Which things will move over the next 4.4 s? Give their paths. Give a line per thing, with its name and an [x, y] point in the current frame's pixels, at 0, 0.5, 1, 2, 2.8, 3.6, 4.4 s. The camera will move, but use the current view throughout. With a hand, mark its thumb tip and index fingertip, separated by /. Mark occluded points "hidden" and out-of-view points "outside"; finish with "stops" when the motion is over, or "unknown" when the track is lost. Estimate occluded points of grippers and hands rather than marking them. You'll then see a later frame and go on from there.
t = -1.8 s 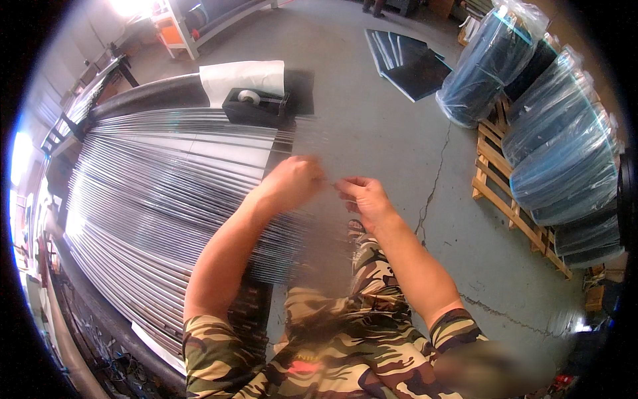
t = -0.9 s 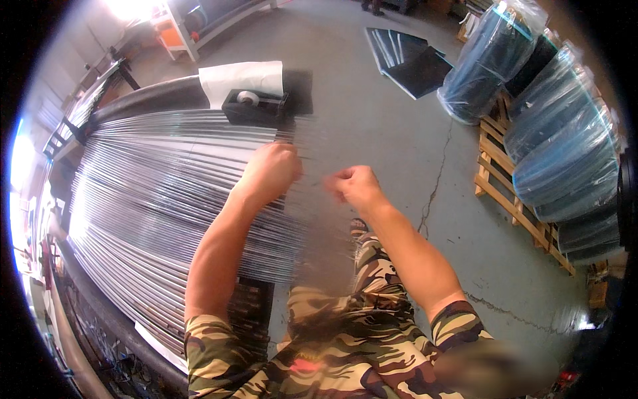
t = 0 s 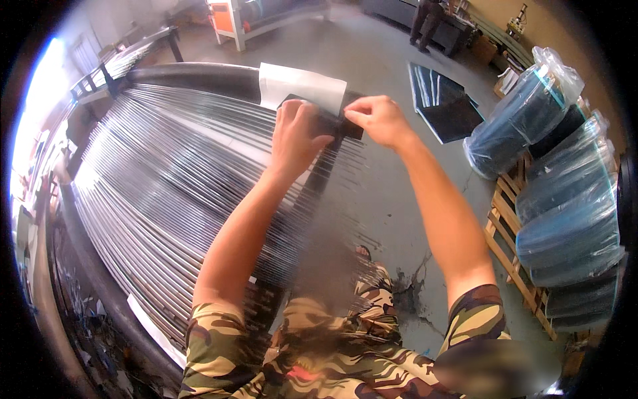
left hand: [326, 137]/[316, 111] [336, 134]/[328, 109] [339, 140]/[342, 131] [351, 205]/[357, 198] [341, 199]/[343, 196] [332, 187]/[327, 184] [337, 139]/[329, 113]
right hand: [349, 116]/[351, 113] [339, 119]/[342, 118] [359, 139]/[364, 139] [383, 194]/[364, 200] [355, 208]/[356, 210] [349, 209]/[348, 211] [374, 125]/[374, 123]

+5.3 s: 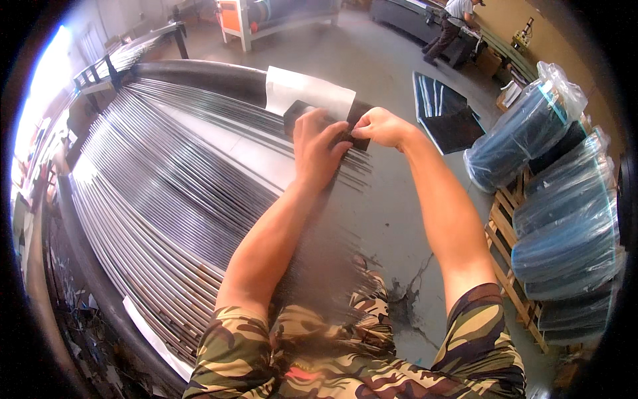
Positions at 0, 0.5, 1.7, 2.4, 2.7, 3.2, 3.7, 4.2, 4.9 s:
left hand: [345, 146]/[343, 127] [351, 213]/[350, 208] [355, 221]/[358, 216] [342, 216]/[345, 214] [342, 213]/[339, 214] [330, 179]/[324, 165] [338, 142]/[328, 108] [342, 147]/[336, 118] [352, 224]/[357, 217]
right hand: [354, 136]/[356, 139] [387, 202]/[378, 202] [366, 222]/[362, 222] [357, 229]/[356, 227] [356, 228]/[357, 227] [351, 243]/[348, 255] [350, 123]/[351, 122] [347, 133]/[350, 133] [394, 212]/[373, 216]

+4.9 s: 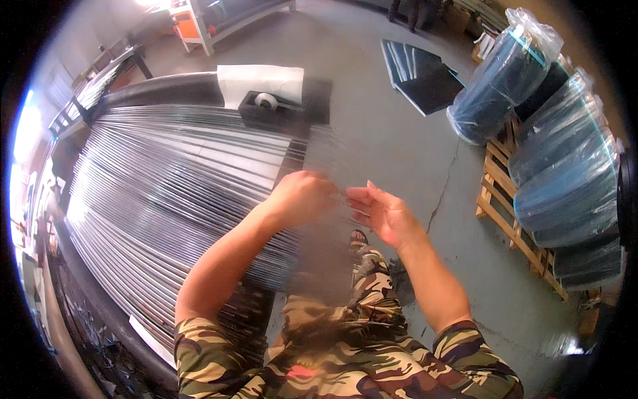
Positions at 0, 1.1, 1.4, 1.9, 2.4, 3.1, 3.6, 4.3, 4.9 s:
thin metal rod: hidden hidden hidden hidden hidden hidden hidden [208, 176] [222, 160]
left hand: [328, 201]/[333, 192] [321, 199]/[319, 197] [319, 196]/[321, 194] [310, 195]/[310, 191] [310, 153]/[300, 143] [303, 126]/[288, 98] [305, 127]/[293, 99] [338, 220]/[336, 216] [355, 209]/[356, 200]
right hand: [370, 180]/[351, 189] [341, 198]/[340, 199] [337, 200]/[338, 202] [334, 204]/[336, 202] [323, 217]/[328, 196] [303, 104]/[303, 101] [308, 111]/[311, 110] [380, 202]/[374, 204] [388, 192]/[373, 197]

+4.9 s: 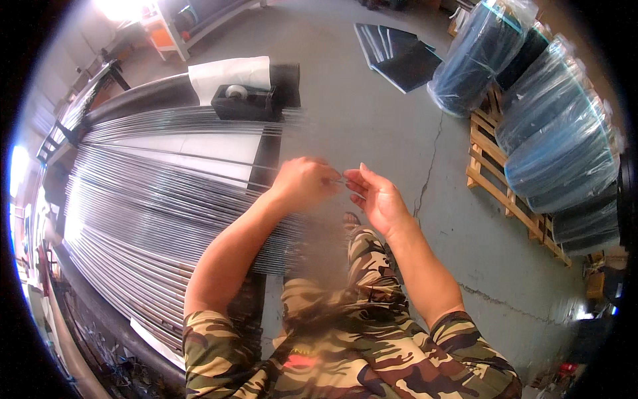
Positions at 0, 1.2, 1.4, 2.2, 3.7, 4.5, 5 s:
thin metal rod: [199, 156] [196, 161] [187, 157] [180, 172] hidden hidden hidden
left hand: [334, 187]/[334, 178] [317, 184]/[316, 181] [317, 185]/[312, 184] [280, 160]/[279, 157] [282, 113]/[277, 98] [330, 186]/[330, 179] [318, 183]/[315, 179]
right hand: [365, 165]/[350, 173] [333, 184]/[336, 188] [336, 184]/[336, 188] [330, 169]/[332, 176] [312, 116]/[312, 118] [365, 162]/[346, 177] [339, 182]/[337, 185]

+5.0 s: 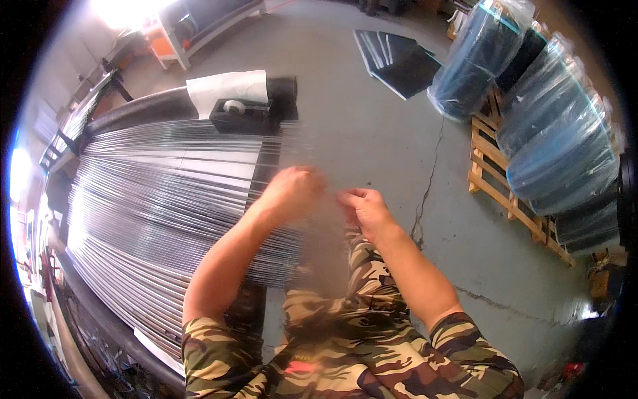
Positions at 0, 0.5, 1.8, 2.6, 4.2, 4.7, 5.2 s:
left hand: [318, 195]/[315, 192] [306, 194]/[302, 192] [269, 163]/[257, 157] [271, 124]/[253, 100] [308, 192]/[309, 187] [306, 194]/[307, 188] [294, 194]/[294, 191]
right hand: [338, 194]/[337, 196] [331, 192]/[330, 198] [316, 210]/[312, 209] [270, 109]/[272, 106] [331, 179]/[324, 187] [319, 194]/[321, 195] [316, 193]/[318, 197]

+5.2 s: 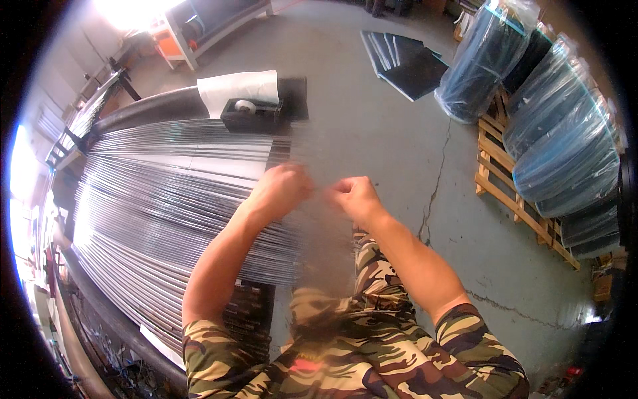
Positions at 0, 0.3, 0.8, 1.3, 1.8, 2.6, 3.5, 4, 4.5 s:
left hand: [305, 193]/[304, 189] [301, 188]/[301, 185] [281, 162]/[269, 150] [281, 126]/[257, 98] [284, 126]/[265, 99] [289, 121]/[283, 106] [319, 191]/[322, 182] [321, 188]/[321, 182] [308, 193]/[307, 188]
right hand: [326, 192]/[327, 197] [322, 193]/[327, 197] [314, 206]/[314, 212] [283, 104]/[284, 101] [284, 109]/[288, 105] [331, 139]/[333, 135] [357, 162]/[341, 179] [342, 171]/[335, 180] [327, 192]/[325, 197]

